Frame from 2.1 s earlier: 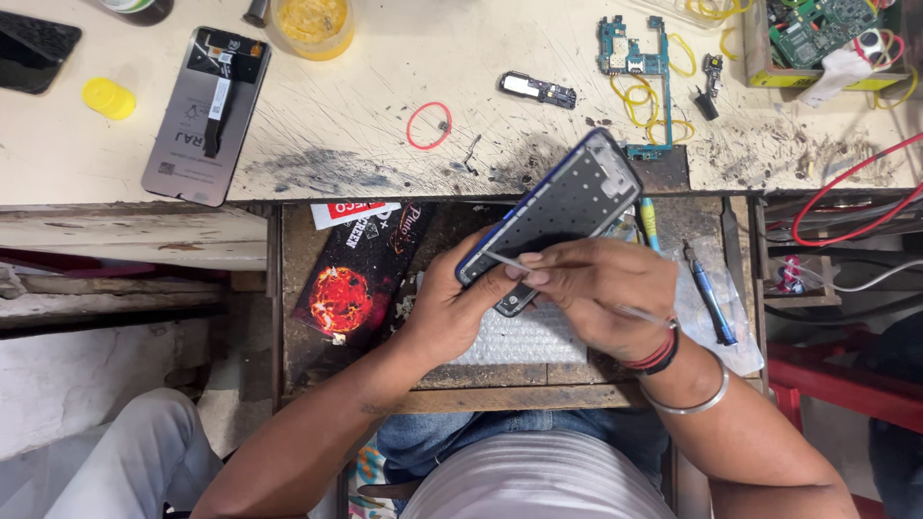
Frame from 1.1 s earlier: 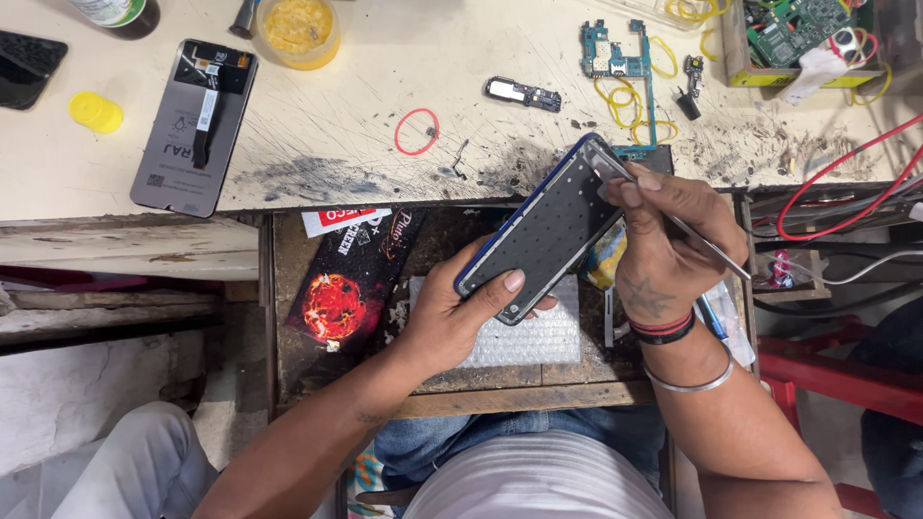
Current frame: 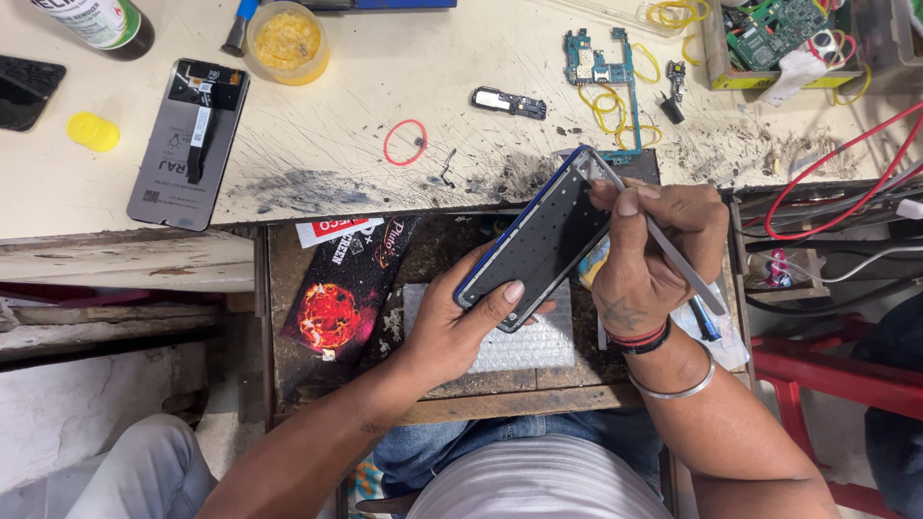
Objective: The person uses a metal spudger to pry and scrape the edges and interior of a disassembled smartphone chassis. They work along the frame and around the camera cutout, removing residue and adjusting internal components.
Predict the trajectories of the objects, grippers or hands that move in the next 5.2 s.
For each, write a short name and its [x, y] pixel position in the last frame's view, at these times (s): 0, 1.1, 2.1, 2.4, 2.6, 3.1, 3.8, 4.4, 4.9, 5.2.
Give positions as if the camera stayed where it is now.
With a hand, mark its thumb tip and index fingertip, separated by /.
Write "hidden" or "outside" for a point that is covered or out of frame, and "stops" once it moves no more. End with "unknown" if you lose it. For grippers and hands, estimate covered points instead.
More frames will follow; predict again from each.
blue-edged smartphone chassis: [539, 238] [522, 230] [519, 270] [518, 277] [516, 281] [519, 282] [512, 291] [518, 294] [513, 282] [510, 294]
thin metal spudger: [659, 238] [661, 185] [639, 235] [624, 231] [616, 235] [619, 227] [601, 233] [604, 228] [619, 216] [608, 227]
left hand: [516, 287]/[528, 241] [487, 274]/[507, 241] [480, 258]/[462, 261] [480, 267]/[467, 272] [481, 273]/[466, 286] [481, 266]/[468, 248] [480, 267]/[464, 284] [477, 267]/[464, 264] [485, 267]/[474, 258] [475, 281]/[458, 298]
right hand: [632, 194]/[648, 207] [637, 186]/[618, 175] [580, 224]/[580, 217] [570, 231]/[570, 226] [566, 234]/[567, 229] [569, 227]/[566, 222] [554, 237]/[555, 230] [558, 236]/[557, 227] [562, 224]/[558, 218] [555, 235]/[551, 226]

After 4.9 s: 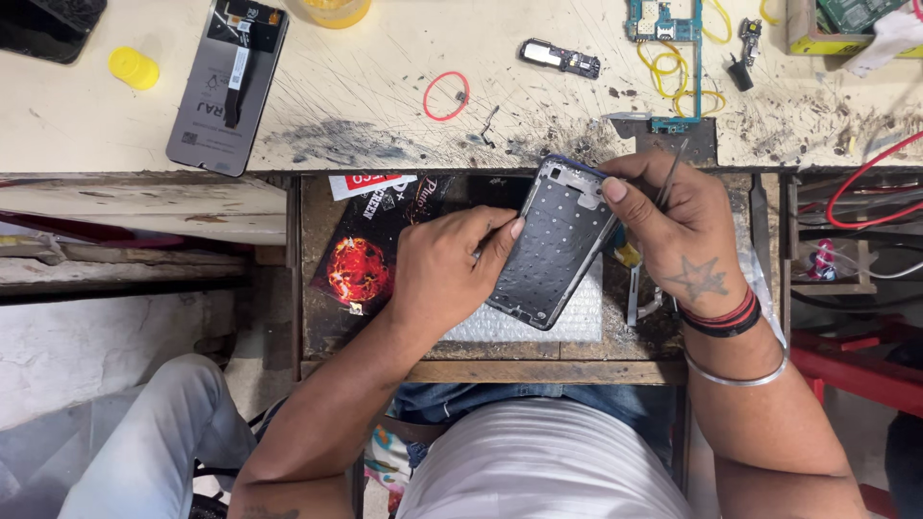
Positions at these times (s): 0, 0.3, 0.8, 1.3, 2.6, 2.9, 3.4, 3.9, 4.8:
blue-edged smartphone chassis: [549, 242] [546, 254] [545, 259] [550, 276] [554, 300] [554, 302] [555, 306] stops
thin metal spudger: [669, 179] [656, 190] [649, 185] [639, 196] [592, 210] [581, 211] [575, 212] stops
left hand: [522, 224]/[511, 215] [511, 238]/[492, 254] [515, 236]/[493, 248] [531, 232]/[516, 193] [509, 235]/[521, 223] [512, 239]/[515, 224] [518, 248]/[509, 227] [514, 252]/[501, 243] [509, 258]/[502, 256]
right hand: [607, 184]/[602, 178] [598, 195]/[594, 186] [595, 194]/[590, 186] [585, 211]/[578, 200] [560, 229]/[558, 221] [556, 229]/[555, 221] [554, 230]/[555, 226] [554, 230]/[552, 229] [551, 235]/[551, 234]

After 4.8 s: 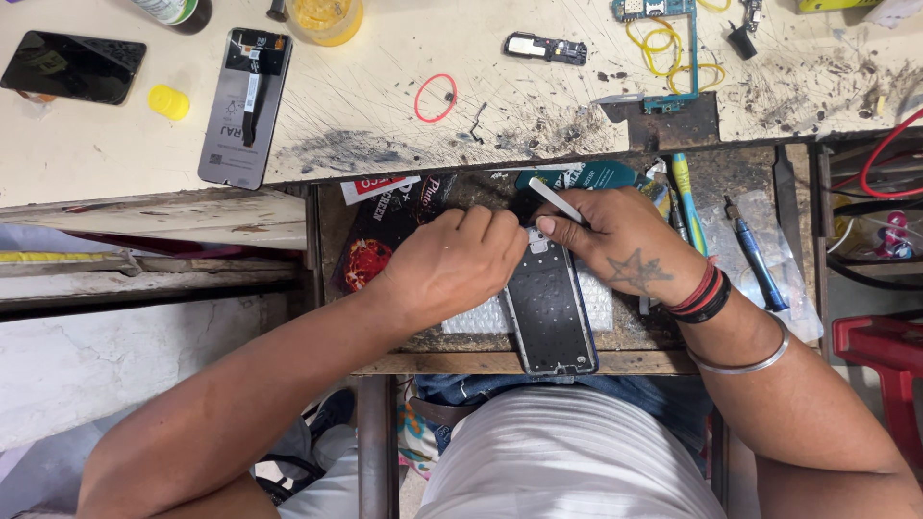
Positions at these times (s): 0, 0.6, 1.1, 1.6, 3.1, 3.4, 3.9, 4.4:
left hand: [499, 251]/[491, 249] [490, 254]/[474, 245] [478, 272]/[466, 268] [321, 233]/[313, 224] [480, 255]/[470, 234] [494, 256]/[483, 250] [478, 262]/[472, 262] [489, 262]/[474, 257]

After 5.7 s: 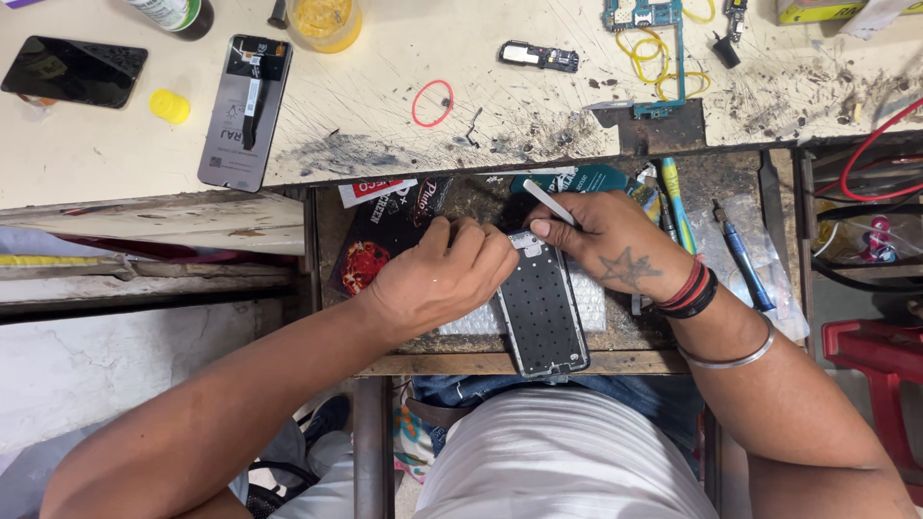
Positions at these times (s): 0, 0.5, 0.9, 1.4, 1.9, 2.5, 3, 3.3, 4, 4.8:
left hand: [490, 252]/[478, 239] [473, 247]/[469, 236] [310, 122]/[301, 97] [496, 254]/[489, 232] [478, 256]/[480, 251] [479, 259]/[478, 253] [479, 258]/[476, 253] [476, 261]/[482, 245] [482, 253]/[474, 248] [447, 270]/[441, 275]

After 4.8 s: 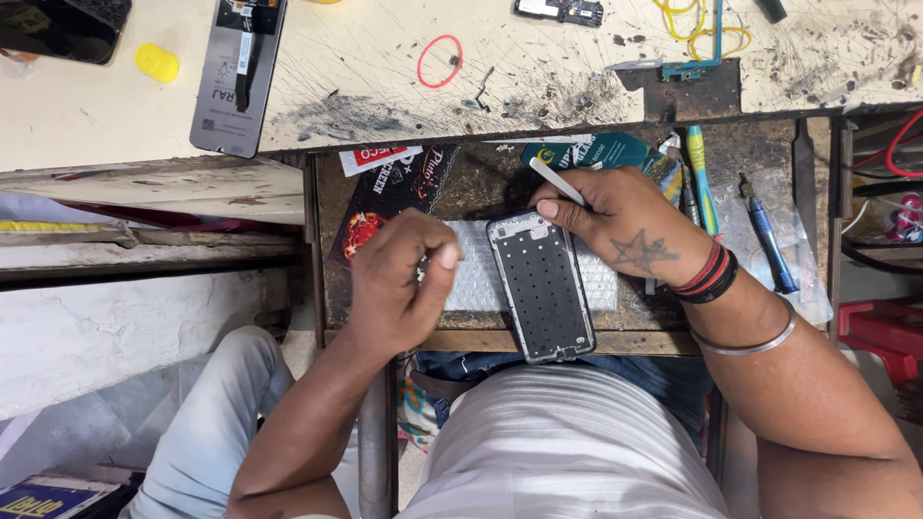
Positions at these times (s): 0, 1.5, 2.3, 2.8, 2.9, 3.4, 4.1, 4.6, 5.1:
blue-edged smartphone chassis: [541, 287] [529, 239] stops
thin metal spudger: hidden [609, 172] [568, 226] [566, 227] [568, 225] [571, 218] [590, 207] [596, 205] [579, 203]
left hand: [452, 246]/[445, 251] [510, 220]/[520, 196] stops
right hand: [540, 210]/[538, 205] [541, 188]/[544, 178] [512, 213]/[525, 205] [509, 212]/[520, 205] [510, 207]/[523, 202] [514, 198]/[532, 196] [529, 183]/[543, 183] [535, 175]/[549, 182] [523, 192]/[535, 189]

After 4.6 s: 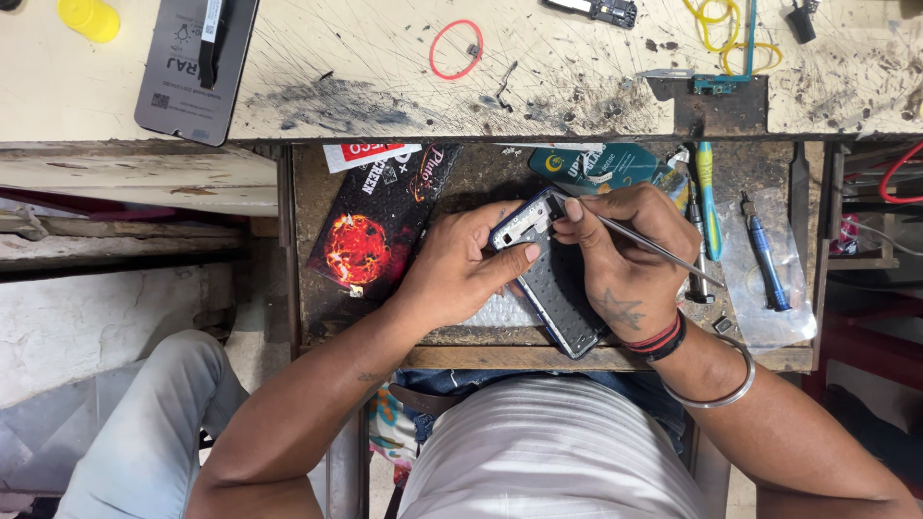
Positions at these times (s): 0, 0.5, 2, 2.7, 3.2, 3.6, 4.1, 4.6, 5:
thin metal spudger: [640, 241] [621, 237] [619, 242] [620, 239] [625, 238] [640, 227] [628, 227] [634, 240] [644, 224]
right hand: [573, 204]/[587, 211] [559, 221]/[571, 218] [550, 224]/[564, 217] [555, 216]/[568, 213] [557, 215]/[570, 212] [570, 199]/[584, 201] [571, 202]/[583, 205] [558, 220]/[567, 213] [575, 198]/[586, 202]

